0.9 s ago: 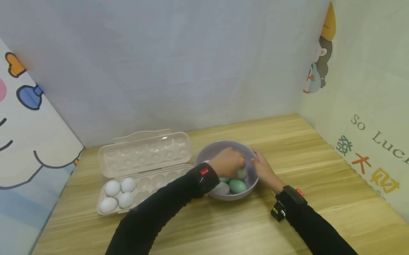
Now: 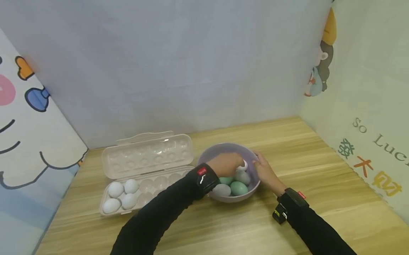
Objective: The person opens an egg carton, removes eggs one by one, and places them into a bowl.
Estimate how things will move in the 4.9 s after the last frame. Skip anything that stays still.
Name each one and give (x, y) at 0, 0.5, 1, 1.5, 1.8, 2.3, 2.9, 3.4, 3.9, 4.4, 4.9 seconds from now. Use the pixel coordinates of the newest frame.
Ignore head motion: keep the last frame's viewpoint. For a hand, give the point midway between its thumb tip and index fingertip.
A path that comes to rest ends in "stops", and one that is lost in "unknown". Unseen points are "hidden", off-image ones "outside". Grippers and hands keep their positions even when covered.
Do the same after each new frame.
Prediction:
white egg: (131, 186) (130, 186) (130, 185) (130, 186) (130, 181) (158, 168) (200, 160) (214, 166) (223, 165) (224, 168) (224, 169)
left hand: (234, 167) (164, 163) (133, 180) (134, 182) (135, 178) (159, 166) (199, 157) (212, 162) (217, 164) (217, 167) (179, 160)

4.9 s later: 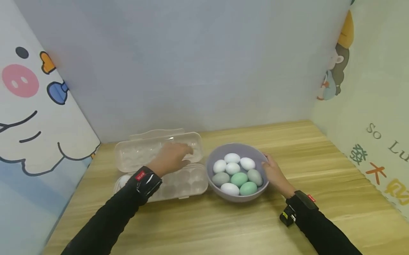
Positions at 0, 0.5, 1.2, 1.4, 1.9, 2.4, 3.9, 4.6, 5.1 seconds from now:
white egg: (125, 181) (125, 181) (126, 182) (125, 182) (126, 180) (146, 165) (241, 163) stops
left hand: (189, 157) (137, 169) (130, 179) (130, 179) (129, 176) (148, 162) (236, 159) (235, 158) (186, 159)

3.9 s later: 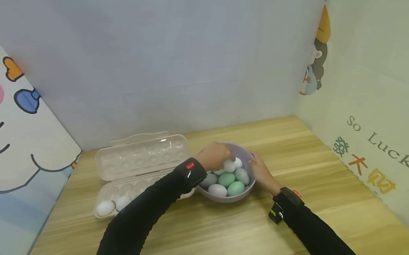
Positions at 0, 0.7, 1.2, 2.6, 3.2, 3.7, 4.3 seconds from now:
white egg: (123, 203) (123, 203) hidden (121, 198) (120, 187) (130, 175) (193, 164)
left hand: (224, 161) (223, 161) (173, 166) (122, 197) (121, 184) (132, 174) (187, 164)

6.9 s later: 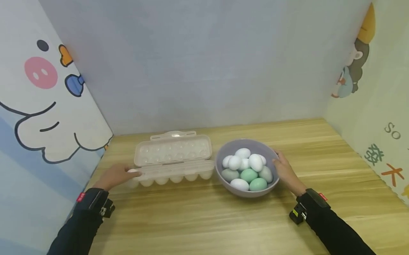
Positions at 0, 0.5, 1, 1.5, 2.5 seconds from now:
white egg: (133, 174) (133, 174) (135, 168) (156, 156) (247, 171)
left hand: (137, 172) (136, 173) (142, 167) (161, 156) (245, 171)

